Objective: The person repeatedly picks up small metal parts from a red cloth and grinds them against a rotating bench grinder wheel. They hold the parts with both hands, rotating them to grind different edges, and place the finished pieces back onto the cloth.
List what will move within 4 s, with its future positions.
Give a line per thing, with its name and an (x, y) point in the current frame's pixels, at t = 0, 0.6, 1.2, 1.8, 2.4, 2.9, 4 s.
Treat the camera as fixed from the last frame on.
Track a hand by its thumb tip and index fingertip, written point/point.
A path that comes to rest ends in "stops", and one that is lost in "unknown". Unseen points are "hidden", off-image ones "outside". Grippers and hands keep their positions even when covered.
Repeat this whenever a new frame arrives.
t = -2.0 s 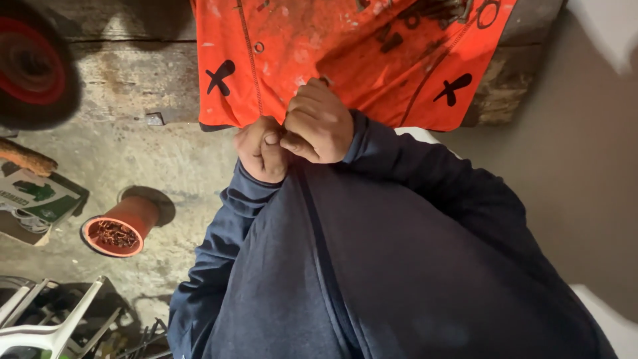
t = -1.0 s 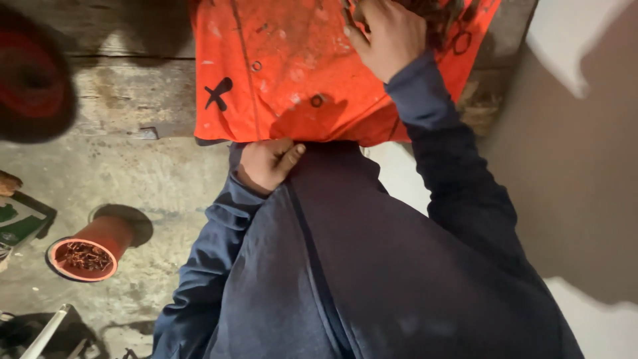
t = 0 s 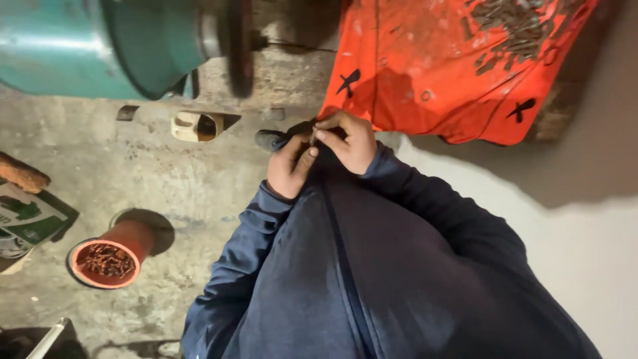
small cylindrical metal pin: (314, 135) (274, 149) (257, 102) (251, 100) (261, 96) (254, 97) (253, 99)
left hand: (316, 150)/(314, 140) (267, 159)/(259, 154) (247, 110)/(239, 114) (243, 106)/(238, 103) (248, 104)/(246, 107) (241, 105)/(240, 105) (241, 107)/(241, 100)
right hand: (320, 132)/(322, 126) (290, 140)/(292, 154) (277, 96)/(270, 109) (274, 97)/(268, 106) (282, 92)/(282, 103) (277, 95)/(278, 106) (273, 97)/(268, 105)

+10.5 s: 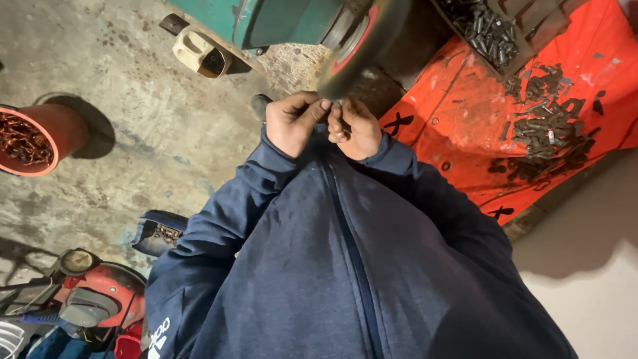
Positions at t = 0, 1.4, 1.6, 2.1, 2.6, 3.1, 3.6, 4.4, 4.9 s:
small cylindrical metal pin: (333, 101) (323, 110) (321, 108) (330, 104) stops
left hand: (323, 104)/(325, 105) (315, 123)/(317, 109) (315, 120)/(318, 106) (320, 109)/(326, 103) stops
right hand: (348, 102)/(340, 113) (325, 116)/(330, 107) (324, 115)/(329, 107) (333, 109)/(341, 101) (334, 104)/(341, 99) (338, 105)/(336, 103) (340, 100)/(335, 100) (331, 111)/(334, 99) (334, 103)/(334, 94)

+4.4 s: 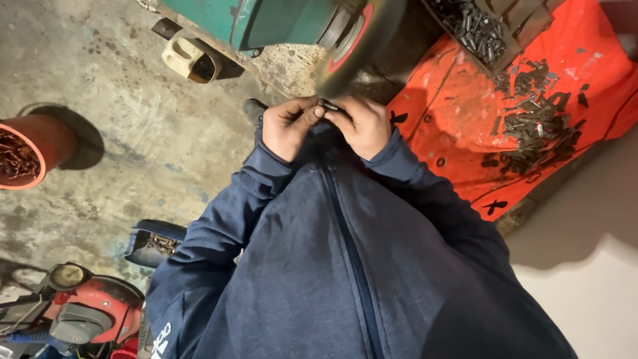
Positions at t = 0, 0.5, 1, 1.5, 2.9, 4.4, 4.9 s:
small cylindrical metal pin: (329, 105) (330, 101) (326, 101) (328, 102) (330, 94) (77, 122) outside
left hand: (319, 112)/(321, 101) (320, 108)/(322, 105) (319, 105)/(320, 102) (319, 106)/(320, 106) (329, 108)/(327, 106) (60, 132)/(68, 123) outside
right hand: (328, 110)/(331, 98) (332, 102)/(331, 94) (330, 102)/(327, 110) (336, 99)/(327, 113) (339, 98)/(330, 121) (79, 131)/(90, 128) (48, 9)/(59, 22)

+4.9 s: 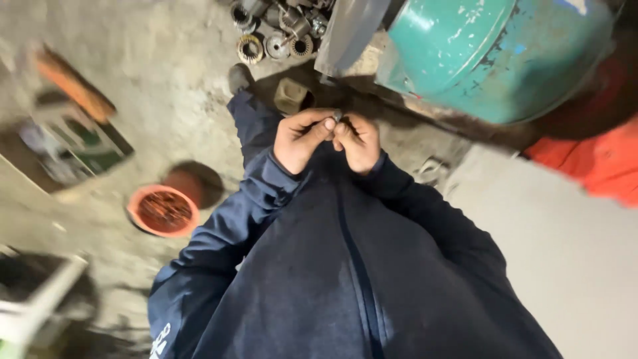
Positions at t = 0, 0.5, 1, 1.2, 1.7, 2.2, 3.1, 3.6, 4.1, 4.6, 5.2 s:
small cylindrical metal pin: (337, 117) (320, 77) (318, 72) (323, 76) (322, 77) (324, 76) (328, 82) (322, 83) (323, 84) (325, 82) (329, 80)
left hand: (330, 125)/(338, 117) (311, 79)/(320, 77) (311, 72)/(318, 72) (315, 73)/(322, 74) (317, 68)/(324, 67) (319, 70)/(324, 70) (321, 79)/(327, 79) (315, 78)/(324, 77) (313, 88)/(323, 86) (316, 88)/(326, 84) (322, 81)/(330, 81)
right hand: (340, 125)/(334, 129) (321, 86)/(311, 89) (318, 83)/(308, 94) (325, 82)/(312, 86) (323, 80)/(313, 83) (325, 80)/(314, 80) (328, 88)/(319, 89) (319, 88)/(318, 85) (325, 94)/(326, 85) (335, 80)/(341, 72) (338, 76)/(340, 70)

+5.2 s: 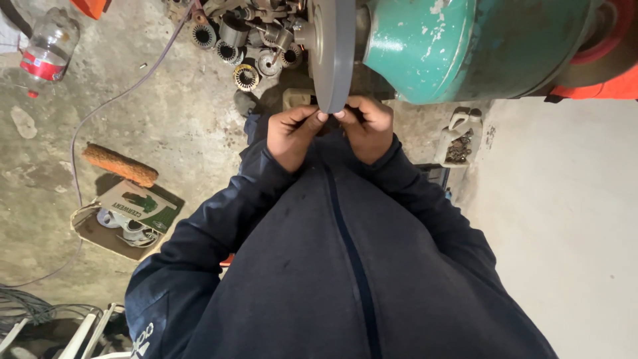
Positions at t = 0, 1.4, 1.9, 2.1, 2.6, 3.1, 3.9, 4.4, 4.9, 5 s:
right hand: (337, 108)/(337, 102) (336, 107)/(334, 105) (336, 104)/(333, 106) (337, 107)/(335, 108) (338, 110)/(336, 112) (338, 104)/(337, 114) (336, 105)/(336, 108) (340, 106)/(339, 116) stops

